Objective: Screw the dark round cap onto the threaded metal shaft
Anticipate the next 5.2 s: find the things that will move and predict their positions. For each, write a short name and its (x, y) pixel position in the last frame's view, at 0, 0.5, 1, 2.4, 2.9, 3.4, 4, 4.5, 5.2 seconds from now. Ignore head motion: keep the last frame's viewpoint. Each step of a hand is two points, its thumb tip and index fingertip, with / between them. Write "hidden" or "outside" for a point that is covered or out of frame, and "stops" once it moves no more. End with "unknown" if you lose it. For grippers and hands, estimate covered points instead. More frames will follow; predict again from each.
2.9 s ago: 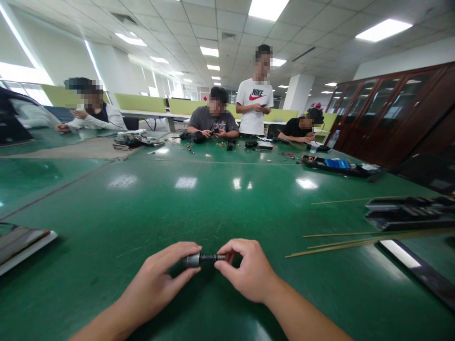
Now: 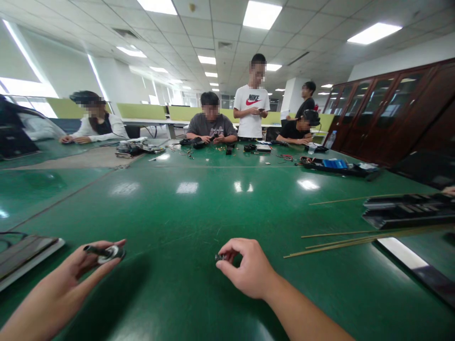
threaded metal shaft with cylindrical base: hidden hidden (12, 329) (12, 329) (111, 280) (161, 256) (205, 261) (206, 264) (207, 266)
dark round cap: (220, 257) (219, 263) (209, 293) hidden hidden hidden (219, 259) stops
right hand: (220, 264)/(220, 260) (219, 272)/(218, 267) (210, 312)/(206, 289) (215, 328)/(203, 298) (213, 331)/(203, 298) (209, 296)/(208, 276) (217, 274)/(215, 255) (217, 274)/(214, 264) (217, 270)/(214, 266)

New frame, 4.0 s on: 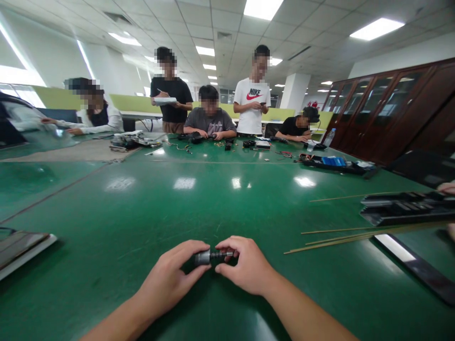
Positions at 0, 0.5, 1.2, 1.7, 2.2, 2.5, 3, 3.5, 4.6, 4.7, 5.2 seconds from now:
right hand: (219, 270)/(216, 251) (218, 270)/(215, 260) stops

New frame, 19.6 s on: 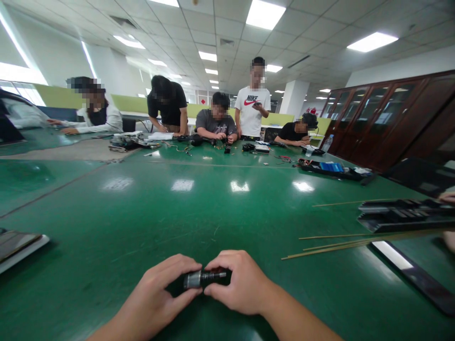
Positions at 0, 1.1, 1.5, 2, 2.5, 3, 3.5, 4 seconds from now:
right hand: (207, 292)/(205, 275) (209, 288)/(207, 282) (210, 287)/(209, 281) (210, 286)/(209, 279) (208, 286)/(209, 279) (209, 285)/(209, 279) (210, 283)/(210, 278) (211, 281)/(211, 277)

